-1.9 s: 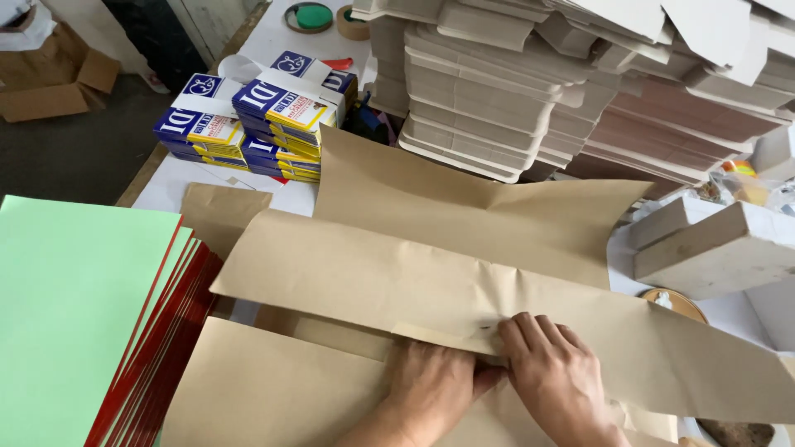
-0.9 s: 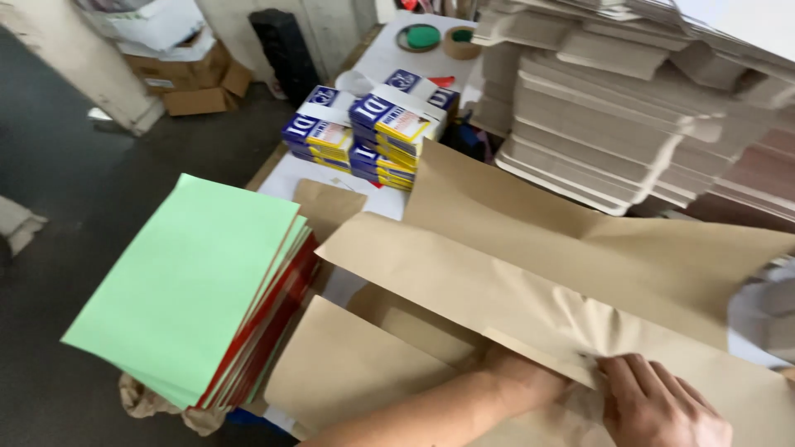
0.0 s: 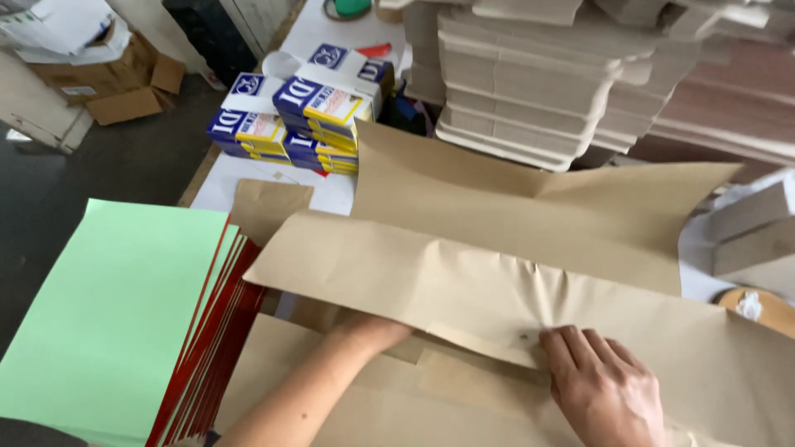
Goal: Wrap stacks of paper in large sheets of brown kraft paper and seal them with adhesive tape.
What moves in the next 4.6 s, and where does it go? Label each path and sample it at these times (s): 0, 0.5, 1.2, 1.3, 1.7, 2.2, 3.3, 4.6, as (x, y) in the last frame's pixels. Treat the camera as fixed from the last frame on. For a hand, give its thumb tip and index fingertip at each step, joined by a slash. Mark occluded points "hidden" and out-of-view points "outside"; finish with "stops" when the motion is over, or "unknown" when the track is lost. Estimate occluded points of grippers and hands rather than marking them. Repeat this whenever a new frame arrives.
large brown kraft wrapping sheet: (497, 341) (492, 339) (498, 340) (490, 341) (495, 347) (498, 360) (498, 375) (506, 358)
left hand: (434, 295)/(430, 266) (358, 256)/(349, 234) (500, 446)/(516, 388) (505, 439)/(516, 377) (535, 390)/(525, 318) (541, 340)/(521, 276) (530, 294)/(513, 265) (439, 295)/(436, 264)
right hand: (551, 359)/(547, 336) (556, 358)/(547, 331) (570, 345)/(560, 328) (564, 345)/(558, 333) (568, 334)/(565, 320) (563, 328)/(575, 326) (548, 313)/(559, 305) (558, 350)/(561, 349)

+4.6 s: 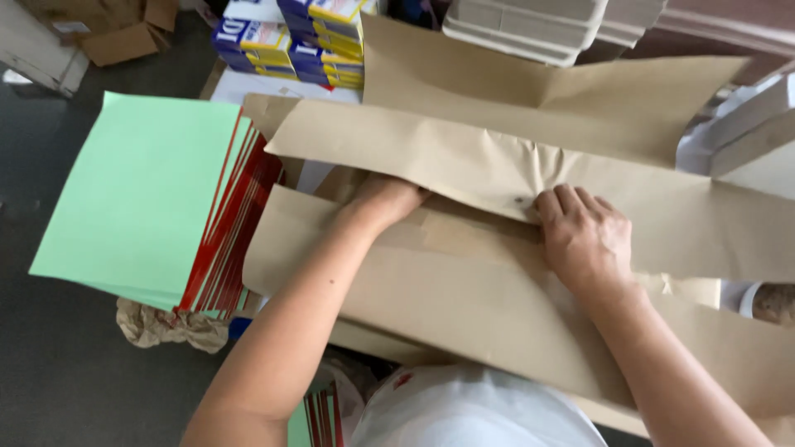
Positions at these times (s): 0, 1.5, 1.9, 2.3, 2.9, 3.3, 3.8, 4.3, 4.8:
large brown kraft wrapping sheet: (497, 230) (553, 260) (519, 248) (532, 250) (536, 238) (533, 232) (525, 237) (506, 245) (538, 243)
left hand: (437, 181)/(435, 154) (683, 202)/(651, 234) (460, 172)/(462, 182) (634, 199)/(606, 224) (676, 195)/(654, 220) (677, 193)/(680, 213) (669, 199)/(683, 206) (662, 203)/(654, 202) (667, 197)/(650, 201)
right hand: (544, 213)/(547, 212) (488, 258)/(487, 252) (495, 246)/(491, 246) (495, 253)/(491, 248) (662, 277)/(672, 245) (643, 279)/(651, 262) (662, 284)/(666, 262) (665, 302)/(663, 249) (534, 315)/(513, 274)

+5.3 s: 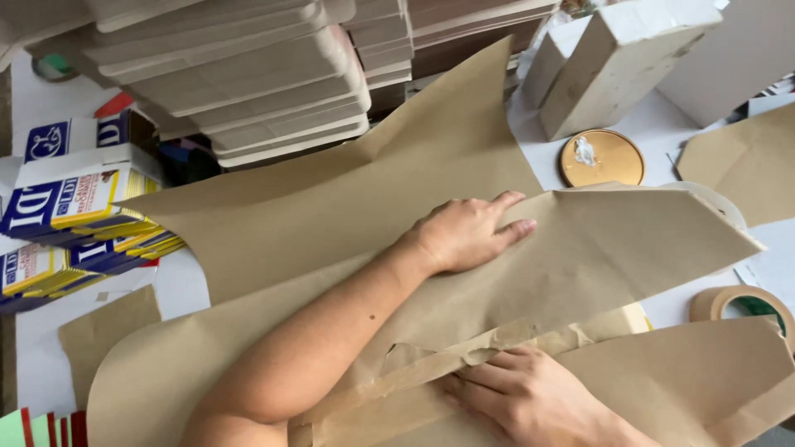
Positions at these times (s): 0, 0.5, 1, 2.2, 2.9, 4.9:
large brown kraft wrapping sheet: (429, 341) (469, 315) (483, 316) (526, 290) (487, 312) (434, 314)
brown tape roll with green core: (742, 310) (742, 310) (742, 310) (728, 309) (582, 206) hidden
left hand: (533, 225)/(517, 193) (533, 221)/(515, 195) (539, 226)/(514, 186) (530, 242)/(514, 173) (565, 263)/(538, 167) (554, 261)/(557, 255)
right hand: (472, 412)/(449, 384) (473, 365)/(449, 345) (476, 353)/(472, 333) (704, 316)/(728, 300) (624, 239)/(603, 180) unknown

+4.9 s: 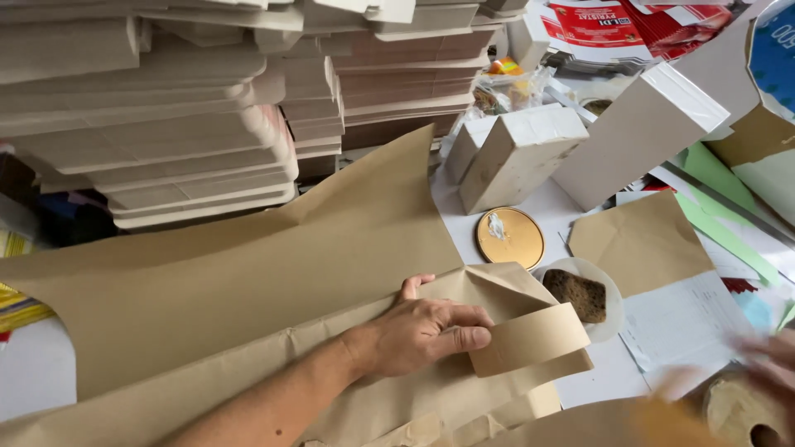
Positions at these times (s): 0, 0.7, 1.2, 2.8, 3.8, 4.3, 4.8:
large brown kraft wrapping sheet: (373, 404) (444, 381) (445, 377) (342, 433) (394, 381) (341, 420) (380, 412)
brown tape roll with green core: hidden (691, 329) (642, 352) (642, 352) (642, 352) (642, 352) hidden
strip of brown paper tape: (529, 339) (606, 343) (619, 244) hidden hidden hidden hidden
left hand: (484, 340)/(485, 327) (479, 313)/(503, 286) (475, 318)/(502, 287) (502, 319)/(531, 278) (482, 305)/(510, 296) (470, 304)/(510, 268) (513, 276)/(541, 264)

